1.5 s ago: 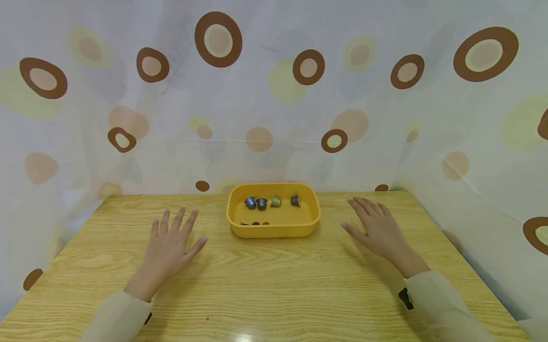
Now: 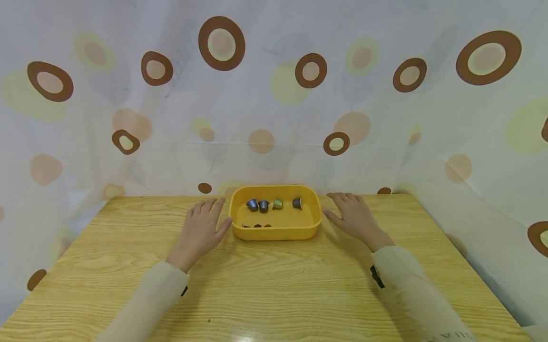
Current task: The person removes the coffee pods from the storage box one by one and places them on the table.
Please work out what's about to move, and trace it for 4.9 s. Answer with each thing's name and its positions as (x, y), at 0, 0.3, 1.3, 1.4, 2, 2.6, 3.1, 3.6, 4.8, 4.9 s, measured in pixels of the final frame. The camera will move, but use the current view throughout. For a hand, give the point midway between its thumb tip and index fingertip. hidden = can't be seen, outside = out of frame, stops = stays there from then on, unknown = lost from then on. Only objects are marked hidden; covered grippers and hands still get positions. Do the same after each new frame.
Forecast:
yellow plastic storage box: (276, 214) (276, 214) (276, 214) (276, 213) (276, 215) (275, 217) (275, 223) (275, 229) (276, 244) (276, 245)
left hand: (237, 208) (241, 206) (244, 208) (243, 208) (243, 209) (241, 212) (240, 217) (238, 224) (237, 239) (237, 240)
right hand: (330, 201) (326, 201) (320, 204) (321, 204) (320, 205) (320, 207) (320, 213) (321, 219) (325, 233) (326, 233)

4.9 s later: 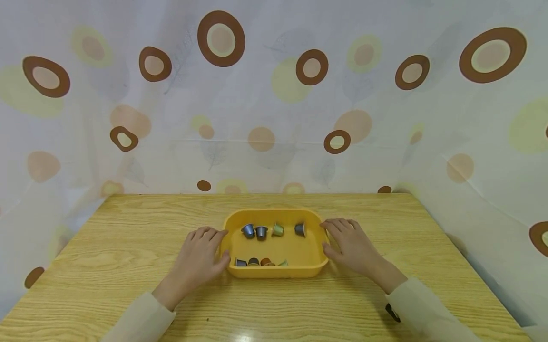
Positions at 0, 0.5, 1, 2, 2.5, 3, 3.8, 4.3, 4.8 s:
left hand: (236, 239) (236, 242) (236, 245) (234, 237) (235, 230) stops
right hand: (326, 232) (327, 236) (328, 238) (323, 228) (316, 222) (309, 223) (303, 230) stops

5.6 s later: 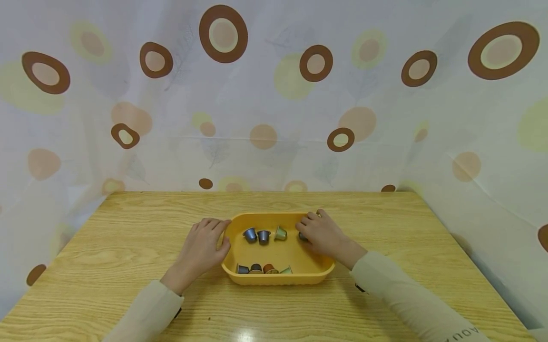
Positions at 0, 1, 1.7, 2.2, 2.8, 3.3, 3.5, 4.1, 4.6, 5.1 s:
dark gray coffee pod: (302, 237) (303, 236) (305, 231) (311, 222) (331, 213) (340, 224) (342, 227) stops
right hand: (306, 233) (308, 233) (310, 230) (314, 219) (332, 211) (341, 222) (342, 224) stops

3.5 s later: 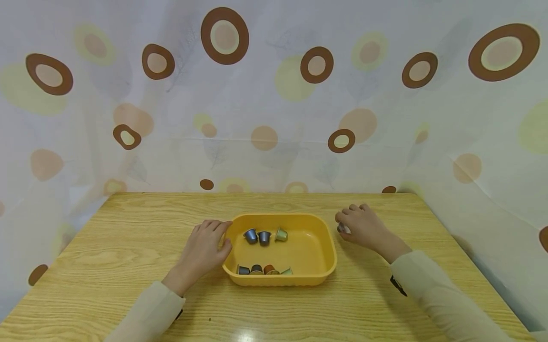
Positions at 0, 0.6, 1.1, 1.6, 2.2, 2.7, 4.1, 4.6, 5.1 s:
right hand: (343, 225) (344, 229) (343, 228) (343, 228) (341, 218) (333, 215) (300, 227) (291, 230) (287, 231)

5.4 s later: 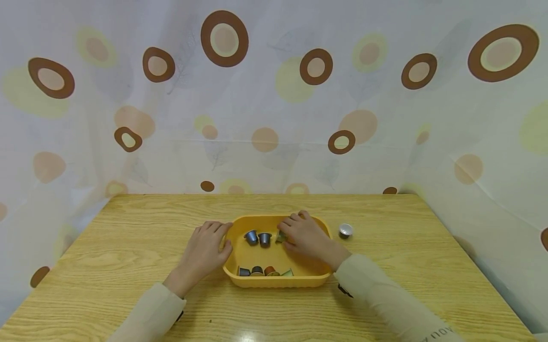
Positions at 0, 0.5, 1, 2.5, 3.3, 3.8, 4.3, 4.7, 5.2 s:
olive green coffee pod: (281, 237) (281, 238) (282, 240) (288, 237) (296, 230) (307, 221) (322, 215) (337, 216) (352, 221)
right hand: (287, 233) (285, 235) (286, 238) (290, 235) (298, 228) (308, 222) (323, 216) (337, 216) (350, 220)

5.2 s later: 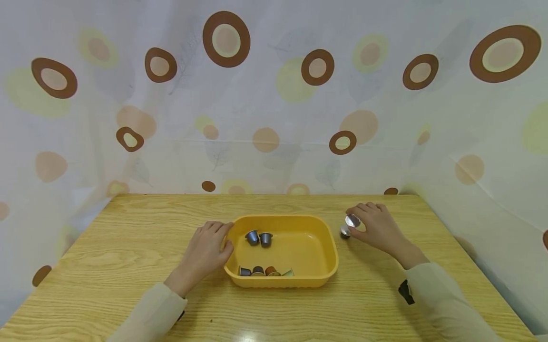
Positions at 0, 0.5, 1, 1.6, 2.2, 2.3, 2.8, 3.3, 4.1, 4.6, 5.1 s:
olive green coffee pod: (353, 221) (363, 226) (364, 230) stops
right hand: (351, 220) (361, 224) (362, 230) (363, 229) (360, 221) (357, 220) (340, 221) (324, 227) (305, 245) (297, 256) (294, 262)

